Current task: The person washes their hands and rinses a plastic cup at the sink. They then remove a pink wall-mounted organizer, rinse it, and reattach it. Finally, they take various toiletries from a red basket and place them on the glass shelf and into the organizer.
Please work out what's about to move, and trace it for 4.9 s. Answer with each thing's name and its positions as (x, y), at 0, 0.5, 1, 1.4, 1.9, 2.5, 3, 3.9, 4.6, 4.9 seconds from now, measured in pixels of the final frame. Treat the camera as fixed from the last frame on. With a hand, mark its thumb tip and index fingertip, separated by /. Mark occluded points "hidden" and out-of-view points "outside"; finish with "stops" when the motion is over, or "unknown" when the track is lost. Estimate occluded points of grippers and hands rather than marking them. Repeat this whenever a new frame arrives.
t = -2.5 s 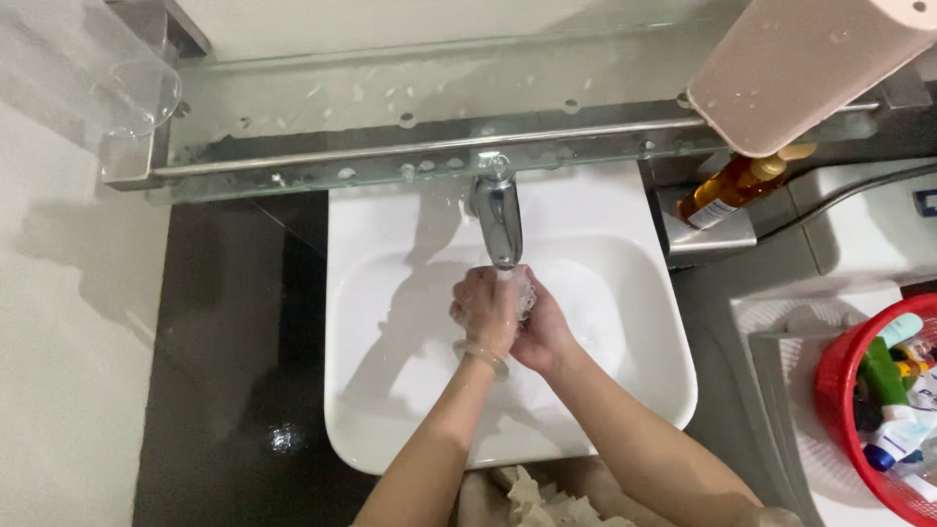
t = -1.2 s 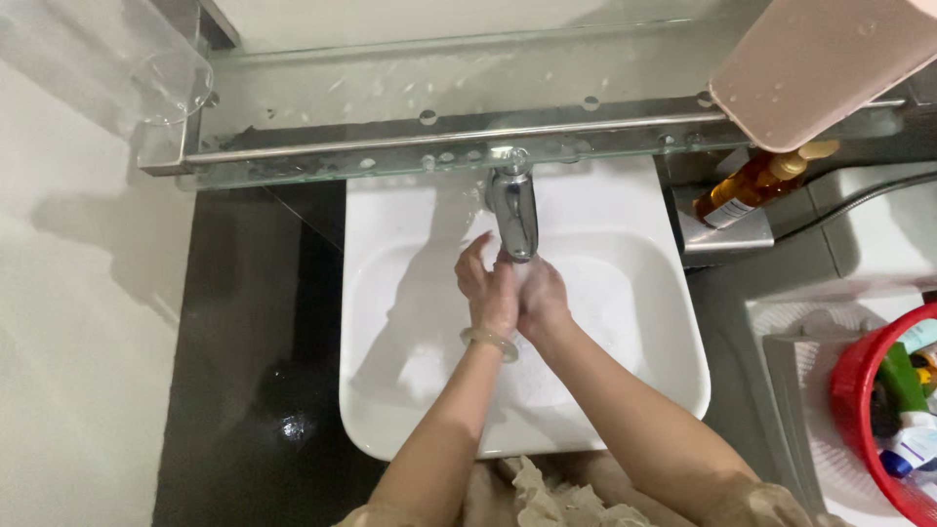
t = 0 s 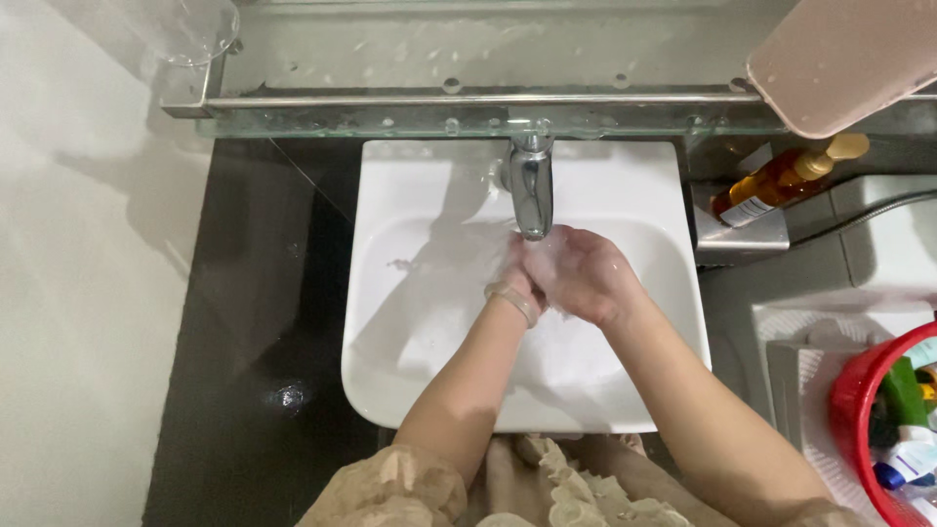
white mesh scrubber: hidden hidden (529, 266) (531, 259) (549, 276) (785, 271) (814, 200) (794, 188) (680, 169) (667, 166)
amber pump bottle: (767, 187) (767, 187) (767, 187) (767, 187) (767, 187) (767, 187) (799, 172) (742, 165) (614, 142) (633, 145)
chrome faucet lever: (530, 141) (530, 141) (530, 141) (534, 132) (566, 142) stops
left hand: (517, 233)/(554, 239) (521, 233)/(547, 227) (523, 217)/(534, 218) (512, 215)/(539, 219) (524, 244)/(547, 242) (757, 261)/(717, 244) (821, 206)/(776, 142) (788, 187)/(740, 142) (660, 149)/(601, 103) (661, 196)/(613, 173)
right hand: (556, 224)/(529, 223) (553, 230)/(533, 226) (599, 168)/(596, 111) (594, 176)/(575, 136) (586, 287)/(593, 224) (807, 274)/(803, 262) (832, 204)/(826, 193) (825, 173)/(813, 172) (701, 159)/(685, 146) (693, 188)/(698, 142)

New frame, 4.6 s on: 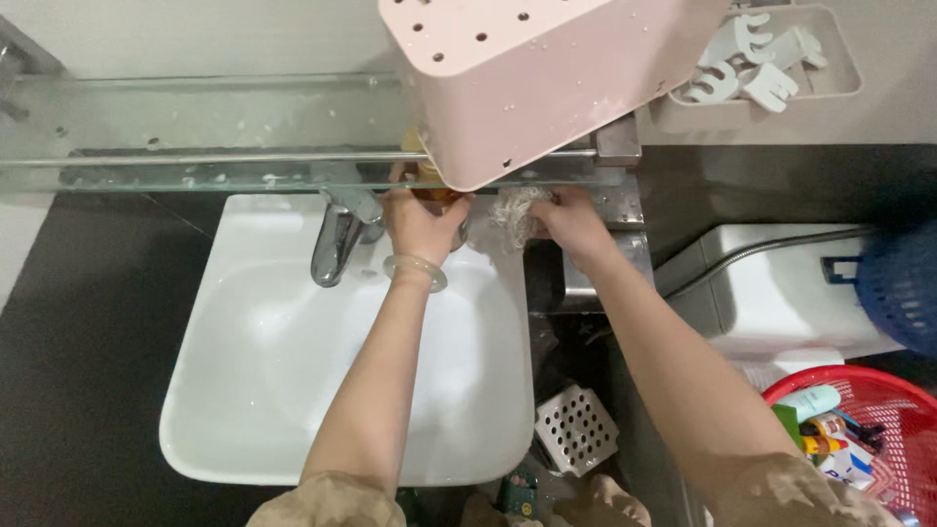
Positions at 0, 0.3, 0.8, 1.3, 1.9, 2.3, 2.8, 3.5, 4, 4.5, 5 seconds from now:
white mesh scrubber: (515, 215) (497, 212) (505, 222) stops
pink plastic organizer: (549, 73) (549, 73) (549, 73) (549, 73) (588, 1) outside (578, 9) (531, 49) stops
clear plastic cup: outside outside outside outside outside outside outside outside outside (372, 320) (389, 301)
chrome faucet lever: (353, 203) (353, 203) (353, 203) (353, 203) (353, 203) (353, 203) (353, 203) (353, 203) (353, 203) (369, 187) (348, 183)
left hand: (473, 197)/(415, 156) (470, 241)/(420, 220) (492, 202)/(454, 179) (634, 239)/(624, 171) (568, 71)/outside outside (534, 72)/outside outside outside (316, 295)/(363, 311) (346, 288)/(386, 293)
right hand: (532, 206)/(524, 194) (522, 234)/(526, 191) (592, 205)/(586, 198) (832, 148)/(820, 147) (691, 239)/(683, 237) (617, 240)/(606, 231) (586, 237)/(581, 232) (348, 257)/(359, 259) (313, 262)/(326, 267) (412, 197)/(393, 201) (382, 222)/(380, 182)

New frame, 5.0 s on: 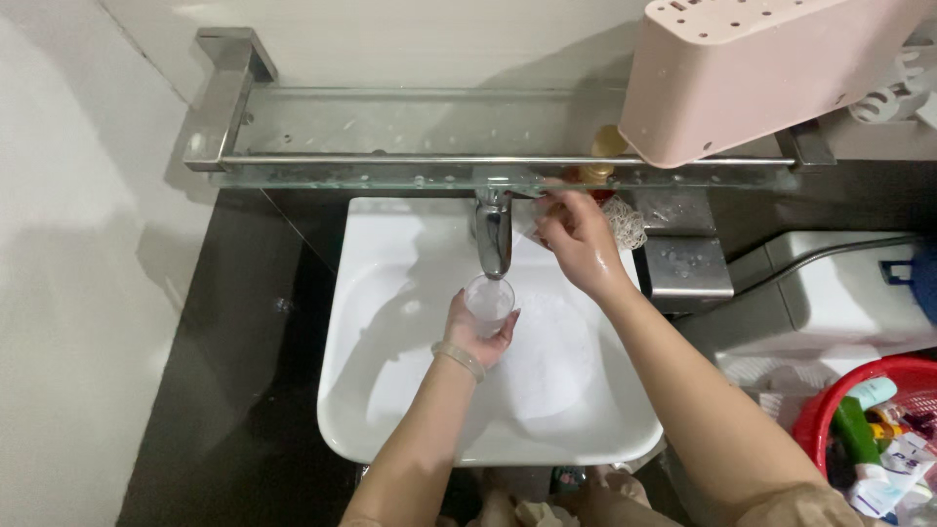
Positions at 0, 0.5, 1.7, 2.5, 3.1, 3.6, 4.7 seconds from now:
clear plastic cup: (489, 303) (483, 301) (678, 286) (665, 285) (548, 273) (535, 354) (487, 304)
left hand: (463, 288)/(495, 293) (469, 283)/(489, 284) (657, 275)/(646, 280) (635, 277)/(612, 277) (544, 281)/(516, 268) (580, 387)/(552, 333) (459, 279)/(492, 278)
right hand: (542, 220)/(542, 185) (543, 246)/(542, 193) (735, 310)/(755, 270) (678, 297)/(712, 257) (568, 257)/(601, 190) (594, 265)/(611, 228) (520, 206)/(510, 221)

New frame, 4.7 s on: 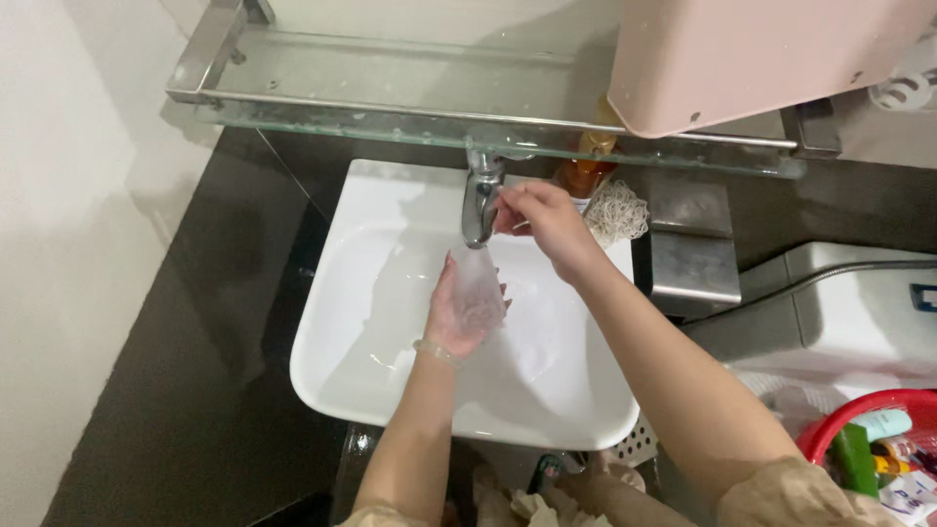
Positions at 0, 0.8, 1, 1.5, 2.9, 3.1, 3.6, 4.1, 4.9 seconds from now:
amber pump bottle: (583, 170) (583, 170) (583, 170) (583, 170) (579, 196) (576, 205) (741, 243) (728, 240) (729, 236)
clear plastic cup: (476, 288) (479, 288) (476, 281) (474, 273) (526, 284) (501, 283) (560, 280) (589, 272) (644, 237)
left hand: (446, 257)/(483, 262) (467, 256)/(476, 248) (441, 252)/(489, 250) (496, 293)/(460, 241) (499, 256)/(543, 277) (477, 260)/(517, 268) (533, 258)/(579, 268) (564, 245)/(605, 262) (550, 223)/(604, 253)
right hand: (509, 187)/(499, 202) (513, 256)/(502, 249) (530, 236)/(521, 232) (525, 202)/(538, 141) (559, 202)/(599, 153) (558, 205)/(592, 171) (756, 226)/(780, 222) (709, 247)/(760, 219) (635, 271)/(719, 201)

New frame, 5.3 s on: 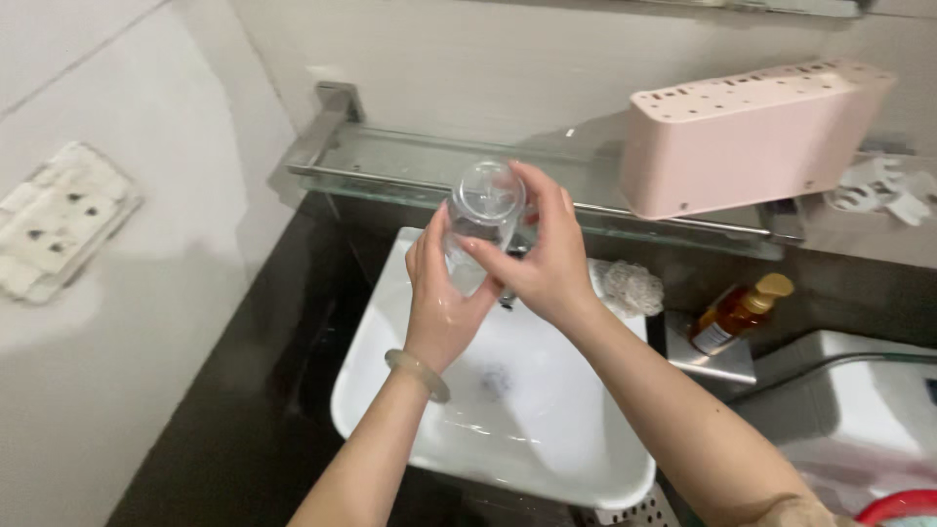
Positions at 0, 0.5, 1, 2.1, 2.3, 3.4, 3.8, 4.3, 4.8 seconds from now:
clear plastic cup: (483, 217) (299, 114) (310, 137) stops
left hand: (498, 279)/(446, 217) (331, 143)/(276, 125) (335, 172)/(251, 147) (494, 358)/(497, 349) (502, 332)/(514, 332) (496, 339)/(504, 342) (542, 338)/(549, 339) (466, 332)/(475, 342) (511, 311)/(522, 312)
right hand: (473, 247)/(518, 166) (419, 199)/(452, 154) (442, 234)/(468, 195) (576, 269)/(574, 250) (540, 322)/(507, 329) (523, 326)/(503, 332) (588, 334)/(567, 339) (482, 334)/(464, 339) (551, 325)/(535, 308)

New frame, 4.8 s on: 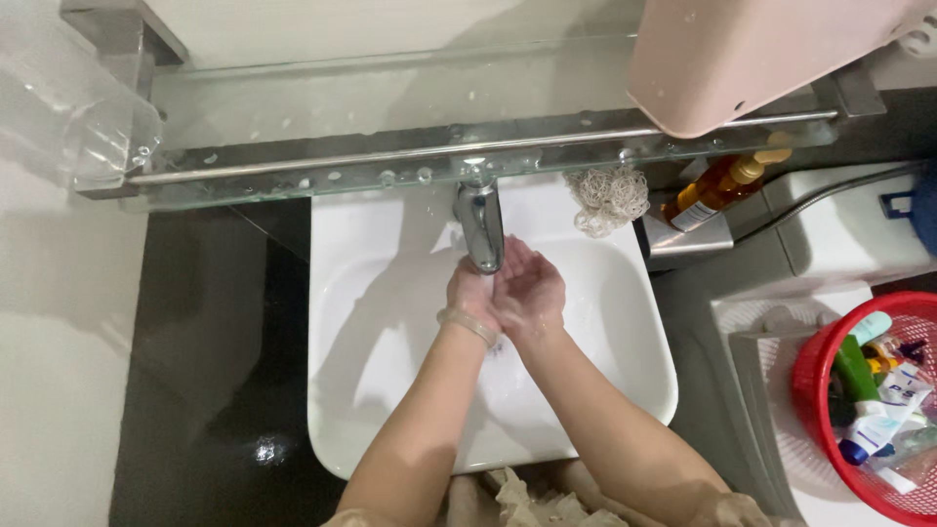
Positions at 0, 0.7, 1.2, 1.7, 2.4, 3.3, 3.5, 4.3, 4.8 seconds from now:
chrome faucet lever: (474, 168) (474, 168) (502, 164) (511, 183) stops
left hand: (485, 247)/(498, 243) (535, 239)/(532, 248) (514, 267)/(521, 274) (482, 347)/(464, 280) (549, 391)/(540, 326) (893, 359)/(862, 303) outside/(914, 241) outside outside
right hand: (538, 256)/(515, 240) (548, 202)/(544, 182) (538, 220)/(536, 172) (552, 355)/(558, 329) (616, 435)/(623, 392) (885, 407)/(860, 381) outside outside outside

